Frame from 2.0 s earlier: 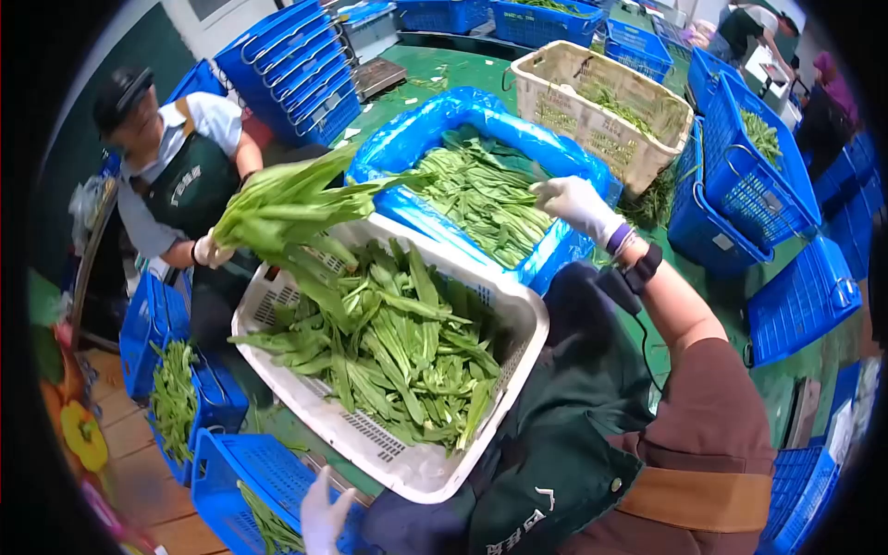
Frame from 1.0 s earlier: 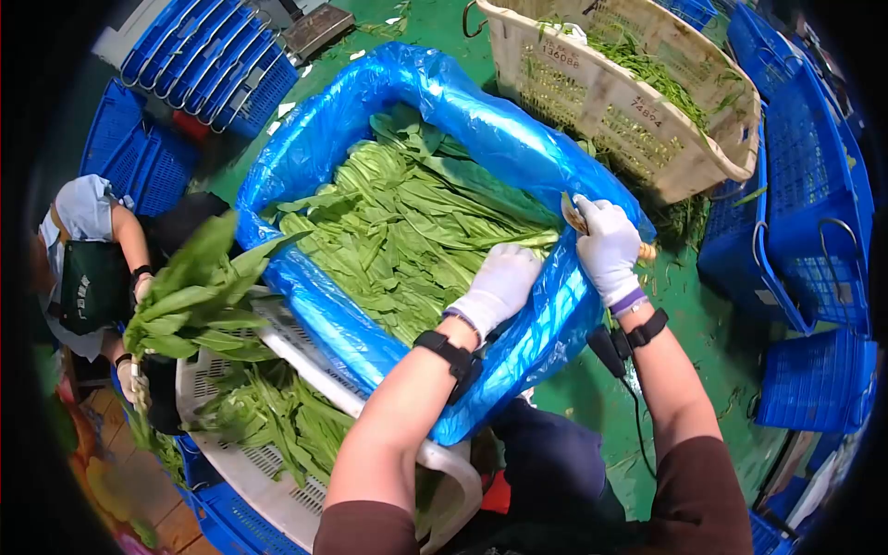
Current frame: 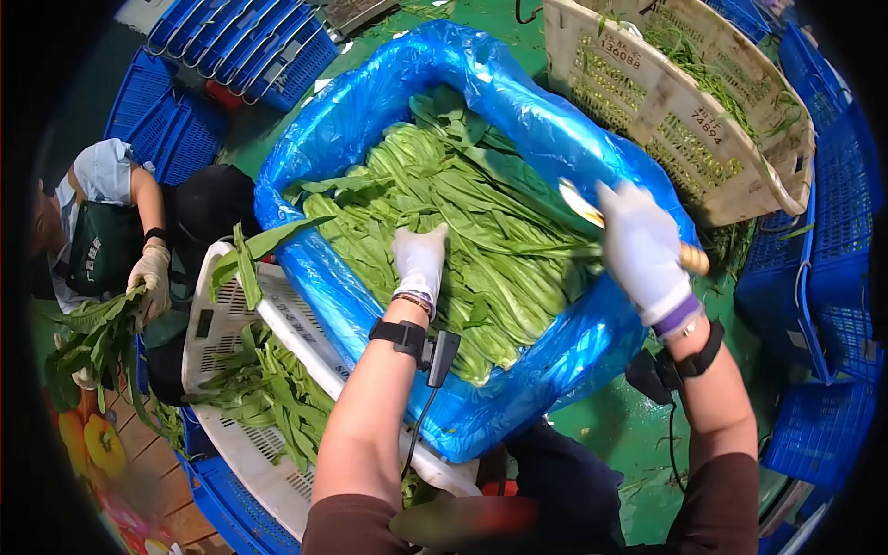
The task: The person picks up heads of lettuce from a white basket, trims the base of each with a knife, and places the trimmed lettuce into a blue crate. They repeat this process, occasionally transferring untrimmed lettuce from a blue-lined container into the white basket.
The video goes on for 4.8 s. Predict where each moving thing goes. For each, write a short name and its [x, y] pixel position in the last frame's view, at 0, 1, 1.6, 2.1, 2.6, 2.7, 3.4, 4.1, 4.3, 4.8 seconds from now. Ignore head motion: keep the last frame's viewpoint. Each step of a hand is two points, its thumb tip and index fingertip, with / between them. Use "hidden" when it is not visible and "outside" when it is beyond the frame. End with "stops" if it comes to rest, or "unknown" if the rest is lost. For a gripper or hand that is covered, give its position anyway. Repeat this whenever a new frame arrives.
wooden-handled knife: [599, 219] hidden hidden hidden [610, 321] [613, 316] hidden hidden outside outside
head of long-leaf lettuce: hidden hidden hidden [436, 196] [446, 184] [448, 177] hidden outside outside outside
left hand: [444, 227]/[409, 232] [457, 220]/[428, 210] [454, 213]/[424, 207] [351, 197]/[313, 153] [531, 241]/[542, 225] [535, 227]/[547, 212] unknown
right hand: [610, 215]/[607, 210] [443, 204]/[456, 173] [460, 178]/[454, 158] [373, 102]/[387, 74] [598, 288]/[572, 292] [598, 288]/[575, 292] [572, 309]/[565, 310] outside outside outside

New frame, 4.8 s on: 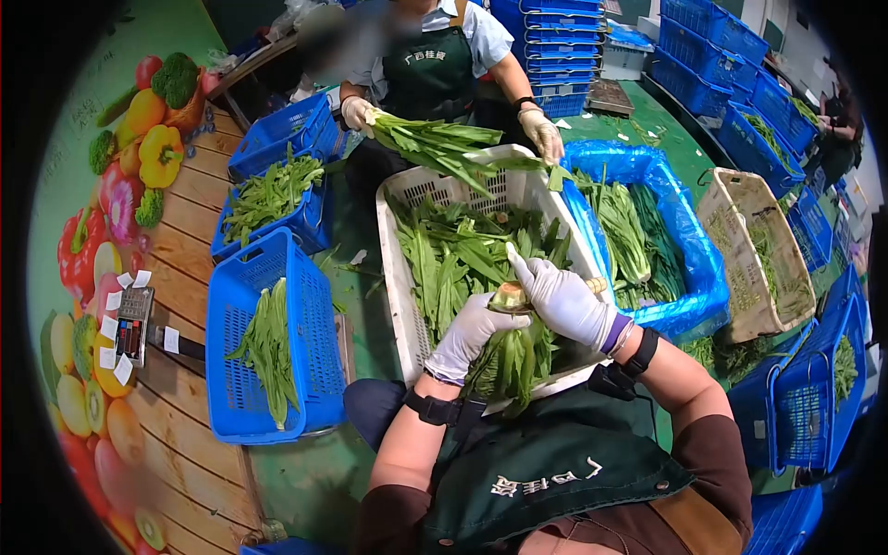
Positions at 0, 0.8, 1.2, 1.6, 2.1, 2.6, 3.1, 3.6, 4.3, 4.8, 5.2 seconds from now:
wooden-handled knife: [555, 291] [560, 310] [562, 320] [540, 330] [519, 338] [538, 341] [568, 347] [520, 347] [529, 359] [523, 350] [518, 344]
head of long-leaf lettuce: [511, 347] [511, 355] [510, 324] [511, 257] [471, 280] [464, 283] [472, 301] [466, 272] [433, 277] stops
left hand: [527, 320]/[532, 301] [511, 338]/[517, 320] [525, 310]/[503, 271] [493, 311]/[493, 304] [479, 317]/[498, 312] [457, 330]/[489, 308] [461, 334]/[479, 321] [453, 351]/[474, 321] [432, 333]/[455, 303] [457, 332]/[476, 319] [453, 321]/[471, 311]
right hand: [536, 293]/[515, 245] [553, 276]/[539, 231] [543, 282]/[523, 285] [523, 317]/[533, 273] [506, 345]/[520, 335] [511, 345]/[511, 321] [566, 312]/[564, 318] [499, 358]/[508, 335] [505, 353]/[497, 337] [491, 365]/[507, 353] [507, 348]/[511, 337]

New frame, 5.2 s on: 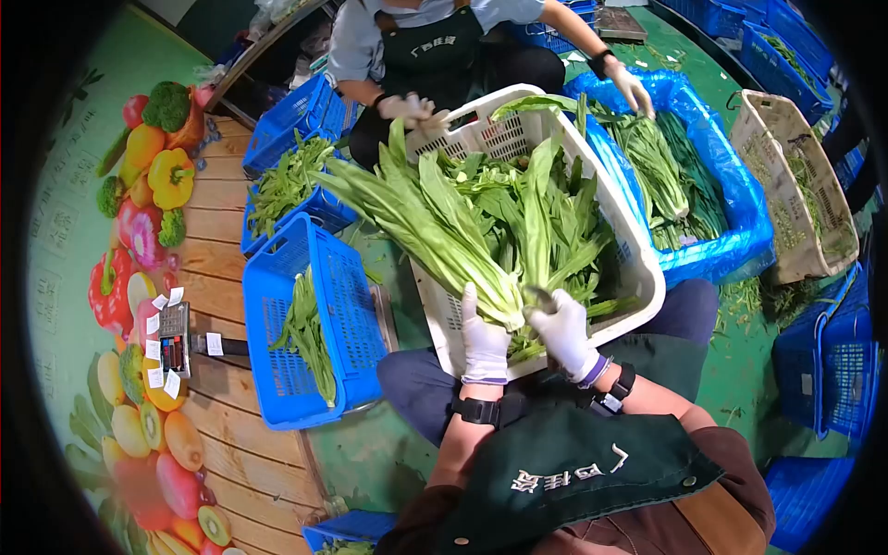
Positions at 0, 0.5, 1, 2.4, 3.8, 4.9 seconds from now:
wooden-handled knife: [541, 302] [521, 315] [525, 314] [527, 305] [543, 313] [551, 313]
head of long-leaf lettuce: [437, 243] [438, 249] [416, 266] [443, 251] [433, 253] [446, 261]
left hand: [467, 286]/[489, 270] [455, 302]/[476, 268] [440, 304]/[454, 265] [448, 282]/[475, 267] [458, 280]/[468, 266] [446, 287]/[465, 256]
right hand: [529, 308]/[533, 296] [500, 332]/[502, 313] [503, 324]/[517, 309] [500, 309]/[513, 300] [531, 292]/[527, 294] [534, 279]/[531, 289]

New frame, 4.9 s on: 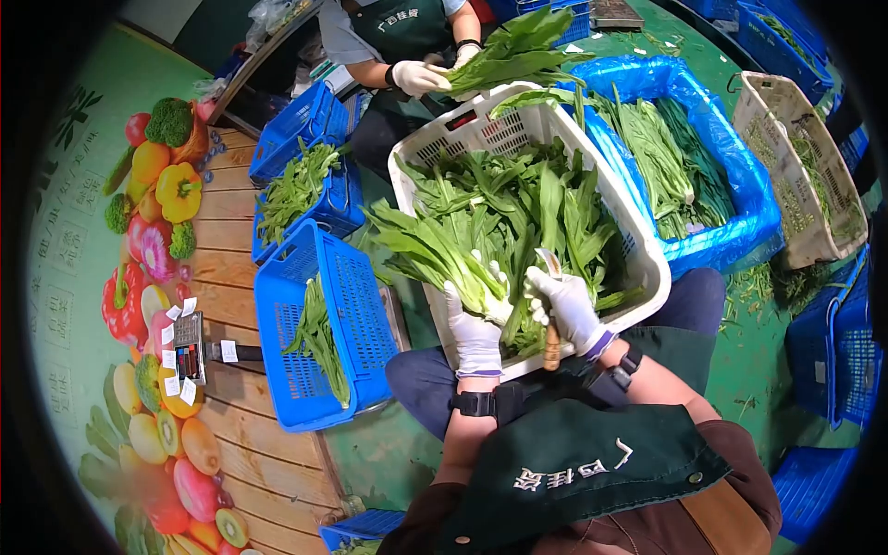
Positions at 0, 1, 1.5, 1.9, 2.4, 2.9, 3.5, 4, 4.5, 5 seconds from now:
wooden-handled knife: [551, 308] [528, 341] [548, 278] [554, 275] [564, 273] [568, 277] [569, 273] [640, 258] [748, 216] [741, 211]
head of long-leaf lettuce: [444, 261] [454, 261] [492, 263] [499, 262] [502, 260] [491, 268] [493, 260] [542, 267] [659, 155] [655, 138]
left hand: [444, 286]/[463, 255] [447, 285]/[486, 265] [488, 318]/[511, 294] [490, 301]/[511, 295] [474, 295]/[493, 280] [459, 296]/[476, 284] [451, 291]/[462, 277] [524, 268]/[521, 266] [700, 207]/[687, 179] [699, 165]/[691, 144]
right hand: [532, 275]/[530, 285] [504, 351]/[511, 338] [515, 271]/[520, 253] [525, 260]/[530, 262] [541, 260]/[545, 265] [549, 260]/[555, 267] [543, 259]/[546, 252] [627, 227]/[621, 239] [740, 195]/[733, 196] [731, 195]/[725, 191]

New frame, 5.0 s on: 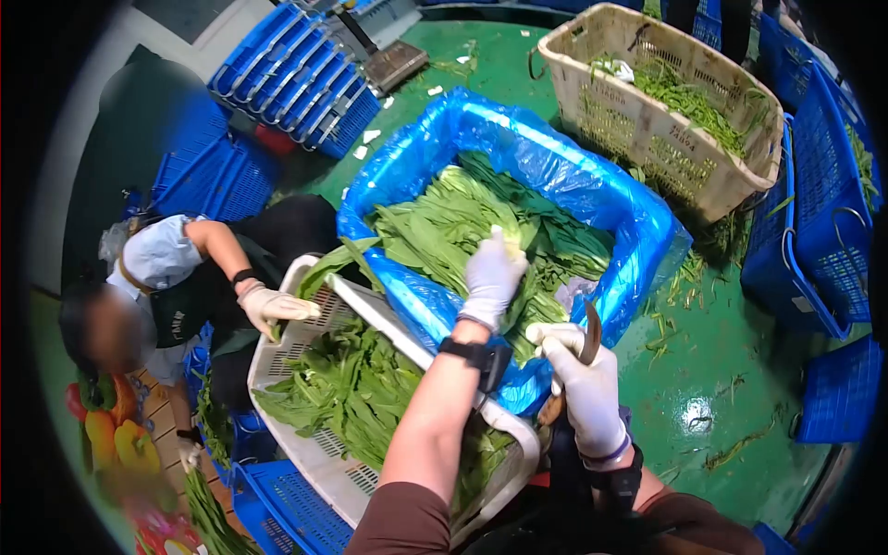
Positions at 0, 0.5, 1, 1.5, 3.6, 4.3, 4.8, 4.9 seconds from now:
wooden-handled knife: [577, 358] hidden hidden hidden hidden [379, 554] outside [371, 553]
head of long-leaf lettuce: [475, 219] [355, 503] [389, 524] [393, 532] [311, 506] [308, 492] [304, 517] [308, 517]
left hand: [518, 252]/[496, 228] outside outside outside [332, 553]/[336, 530] [335, 550]/[336, 524] outside/[324, 531] outside/[326, 529]
right hand: [549, 345]/[539, 341] outside outside outside/[265, 544] [437, 488]/[441, 477] [373, 553]/[376, 551] outside/[362, 552] outside/[365, 551]

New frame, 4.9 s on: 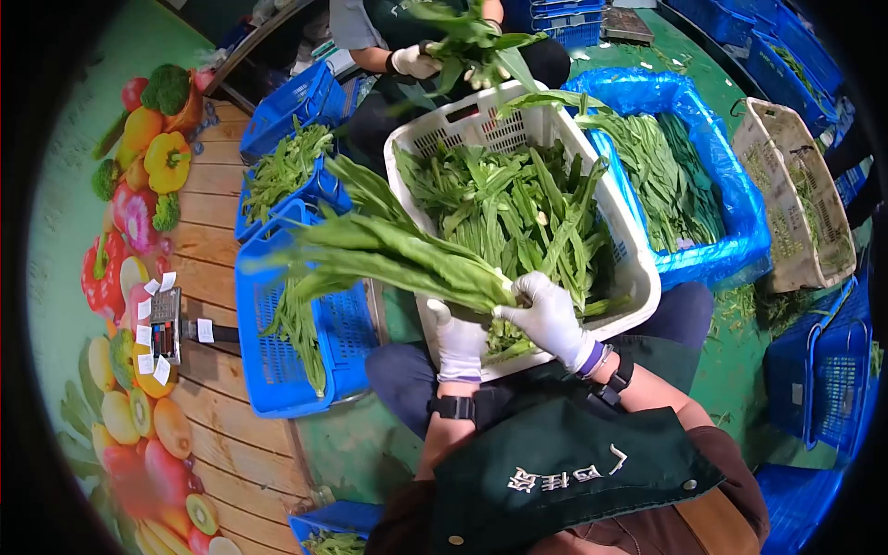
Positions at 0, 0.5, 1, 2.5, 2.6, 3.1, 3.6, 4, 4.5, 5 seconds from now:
wooden-handled knife: [522, 298] [519, 311] [552, 300] [533, 299] [532, 297] [535, 292] [559, 299] [540, 293] [605, 288] [530, 262]
head of long-leaf lettuce: [402, 261] [433, 273] [435, 276] [406, 259] [415, 254] [445, 248] [445, 253] [448, 253] [436, 264] [462, 244]
left hand: [434, 305]/[464, 261] [434, 296]/[474, 261] [430, 286]/[465, 255] [416, 297]/[432, 259] [419, 300]/[434, 262] [474, 286]/[480, 270] [463, 287]/[473, 257] [470, 293]/[483, 267] [455, 300]/[463, 281] [460, 301]/[479, 287]
right hand: [494, 316]/[513, 295] [511, 317]/[517, 304] [519, 293]/[532, 286] [511, 301]/[510, 282] [506, 309]/[505, 282] [512, 293]/[519, 295] [541, 272]/[536, 276] [518, 295]/[520, 292] [589, 252]/[591, 256] [505, 272]/[511, 258]

